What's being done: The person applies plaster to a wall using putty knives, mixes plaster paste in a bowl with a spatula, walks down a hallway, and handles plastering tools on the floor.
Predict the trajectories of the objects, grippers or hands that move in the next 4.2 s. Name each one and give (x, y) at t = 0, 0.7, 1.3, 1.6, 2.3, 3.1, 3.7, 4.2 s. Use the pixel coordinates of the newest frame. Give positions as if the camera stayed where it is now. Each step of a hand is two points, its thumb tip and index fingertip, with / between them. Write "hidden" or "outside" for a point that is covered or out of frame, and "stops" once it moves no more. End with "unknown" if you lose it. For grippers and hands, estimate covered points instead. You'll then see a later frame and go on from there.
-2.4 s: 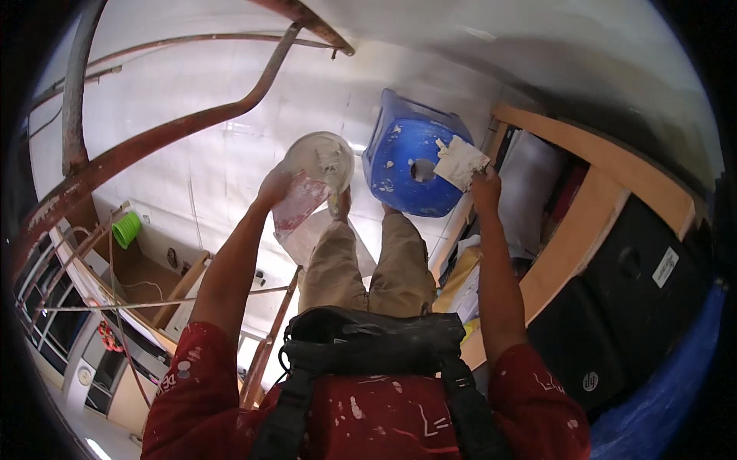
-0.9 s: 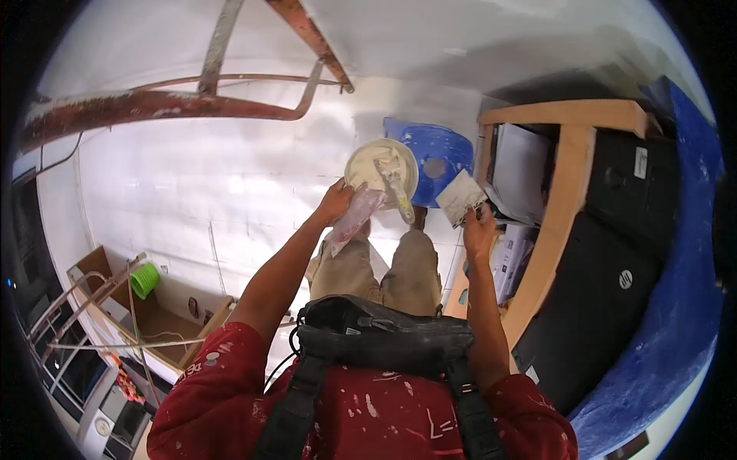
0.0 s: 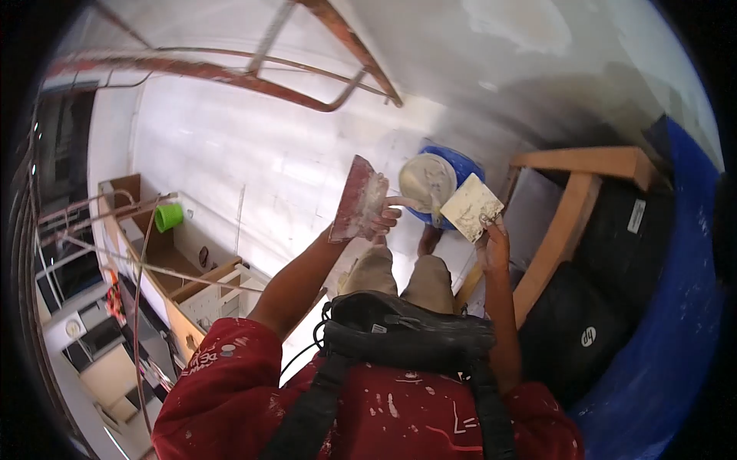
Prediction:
wide red plastic scraper: (358, 200) (255, 232) (201, 290) (191, 300) (185, 316) (159, 318) (158, 318) (165, 336)
plaster-covered square metal scraper: (472, 207) (248, 243) (213, 364) (182, 353) (152, 348) (182, 362) (133, 363) (150, 384)
left hand: (379, 178)/(414, 206) (239, 212)/(269, 209) (198, 278)/(216, 289) (181, 281)/(204, 303) (169, 295)/(195, 318) (139, 321)/(150, 309) (143, 322)/(164, 311) (141, 335)/(157, 329)
right hand: (485, 219)/(485, 201) (270, 272)/(241, 261) (227, 358)/(211, 353) (194, 359)/(181, 350) (162, 353)/(146, 343) (197, 364)/(182, 368) (145, 373)/(132, 360) (162, 386)/(146, 379)

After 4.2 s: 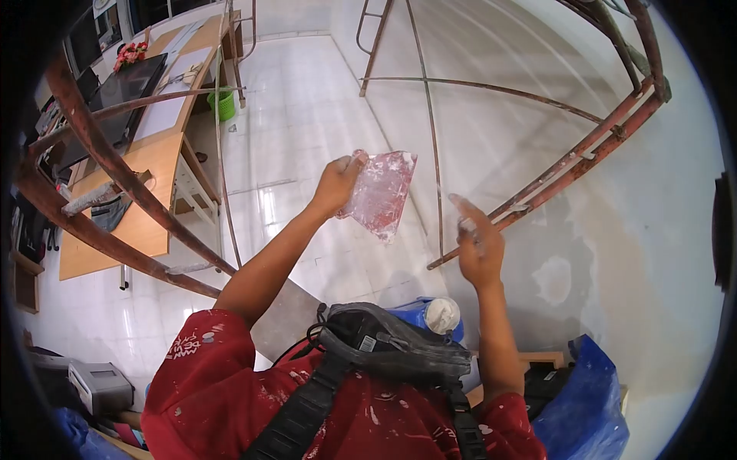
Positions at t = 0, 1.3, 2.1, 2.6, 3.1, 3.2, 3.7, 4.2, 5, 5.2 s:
wide red plastic scraper: (381, 193) (398, 208) (392, 197) (379, 199) (365, 181) (355, 178) (362, 197) (348, 174) (357, 160) (360, 151)
plaster-covered square metal scraper: (463, 214) (435, 187) (425, 178) (433, 190) (462, 180) (454, 177) (441, 174) (400, 206) (450, 168) (383, 190)
left hand: (364, 154)/(364, 176) (376, 174)/(367, 187) (372, 161)/(362, 176) (363, 157)/(349, 175) (351, 145)/(357, 172) (351, 151)/(357, 180) (362, 168)/(368, 198) (349, 153)/(349, 182) (337, 114)/(329, 139) (335, 103)/(323, 125)
right hand: (457, 227)/(451, 203) (443, 215)/(439, 181) (426, 213)/(417, 181) (442, 214)/(428, 186) (470, 193)/(469, 167) (463, 185)/(462, 161) (440, 200)/(437, 167) (408, 227)/(399, 194) (461, 187)/(445, 154) (408, 223)/(383, 198)

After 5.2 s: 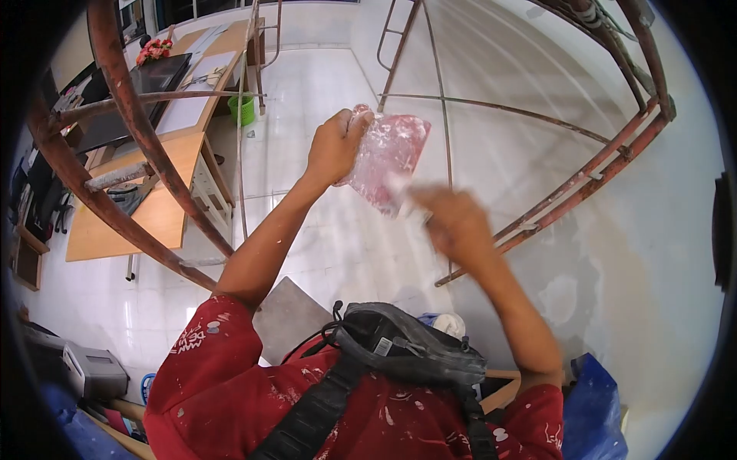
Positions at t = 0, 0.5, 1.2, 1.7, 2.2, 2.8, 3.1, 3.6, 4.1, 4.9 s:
wide red plastic scraper: (387, 160) (387, 135) (390, 136) (384, 134) (371, 137) (366, 153) (379, 159) (357, 185) (433, 211) hidden
plaster-covered square metal scraper: (408, 195) (389, 239) (428, 187) (415, 197) (472, 165) (336, 244) (381, 211) (432, 170) (503, 205) (655, 117)
left hand: (367, 113)/(353, 133) (361, 93)/(343, 114) (367, 93)/(349, 114) (360, 93)/(343, 116) (348, 97)/(355, 126) (374, 139)/(381, 158) (382, 148)/(391, 169) (390, 160)/(397, 194) (417, 175)/(426, 184) unknown
right hand: (428, 227)/(408, 203) (406, 247)/(385, 225) (439, 196)/(440, 183) (433, 202)/(433, 185) (478, 176)/(475, 158) (384, 249)/(362, 222) (414, 211)/(412, 187) (462, 174)/(472, 148) (532, 223)/(530, 199) (659, 144)/(676, 132)

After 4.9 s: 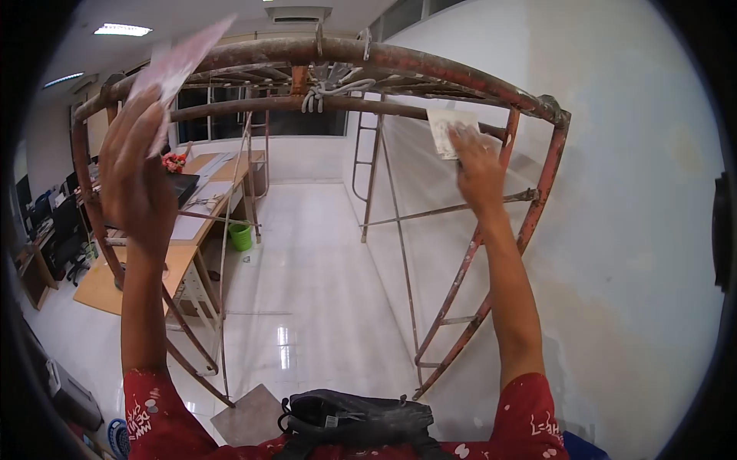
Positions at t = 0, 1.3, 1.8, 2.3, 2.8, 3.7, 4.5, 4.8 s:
wide red plastic scraper: (173, 71) hidden hidden (466, 31) hidden hidden hidden hidden
plaster-covered square metal scraper: (451, 132) hidden (527, 127) (557, 156) (495, 72) (492, 68) hidden hidden

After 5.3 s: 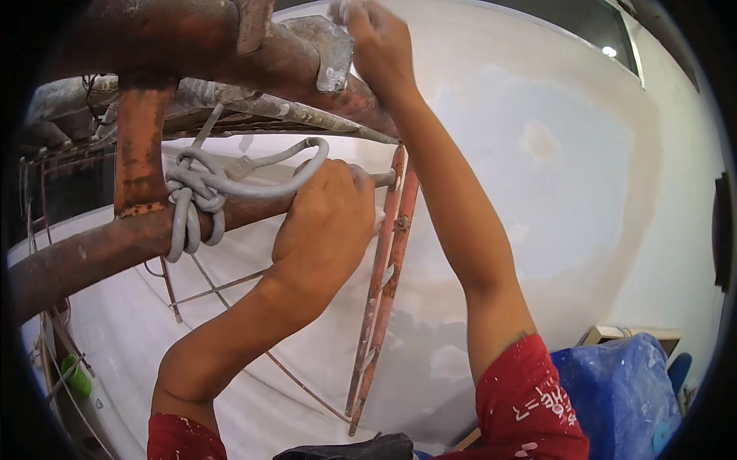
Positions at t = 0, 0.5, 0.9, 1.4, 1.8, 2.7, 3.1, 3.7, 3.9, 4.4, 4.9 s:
left hand: (360, 215)/(341, 179) (385, 216)/(375, 184) (574, 262)/(569, 210) (640, 362)/(641, 329) (615, 374)/(608, 343) (412, 422)/(402, 408) outside outside outside unknown
right hand: (353, 9)/(340, 15) (496, 270)/(493, 267) (651, 222)/(656, 207) (618, 342)/(614, 328) (602, 336)/(596, 327) (537, 324)/(532, 325) outside outside outside unknown

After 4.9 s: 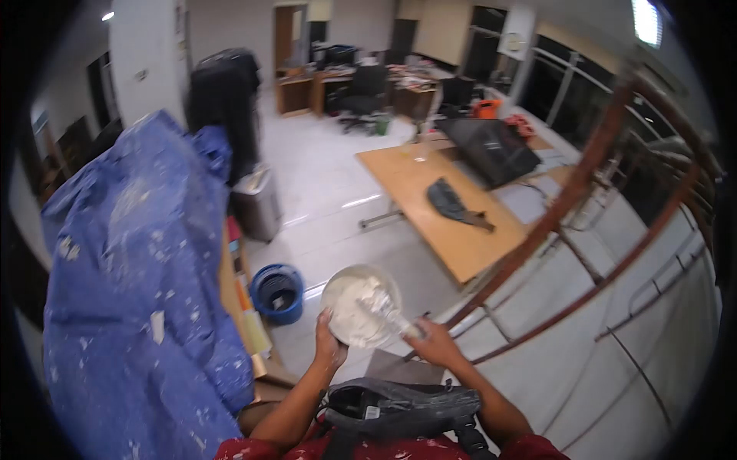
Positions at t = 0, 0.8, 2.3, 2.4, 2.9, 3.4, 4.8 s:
round bowl of white plaster: (360, 306) (279, 203) (240, 129) (243, 130) (243, 133) (233, 141) (247, 155)
narrow spatula with handle: (391, 316) (317, 184) (257, 118) (262, 121) (257, 115) (263, 145) (265, 137)
left hand: (327, 311)/(341, 301) (253, 220)/(259, 214) (226, 135)/(232, 138) (229, 135)/(235, 139) (234, 136)/(238, 141) (217, 151)/(224, 150) (230, 156)/(241, 158)
right hand: (402, 337)/(410, 324) (335, 199)/(328, 189) (280, 122)/(268, 118) (283, 126)/(271, 123) (279, 119)/(267, 117) (277, 152)/(274, 148) (278, 145)/(276, 141)

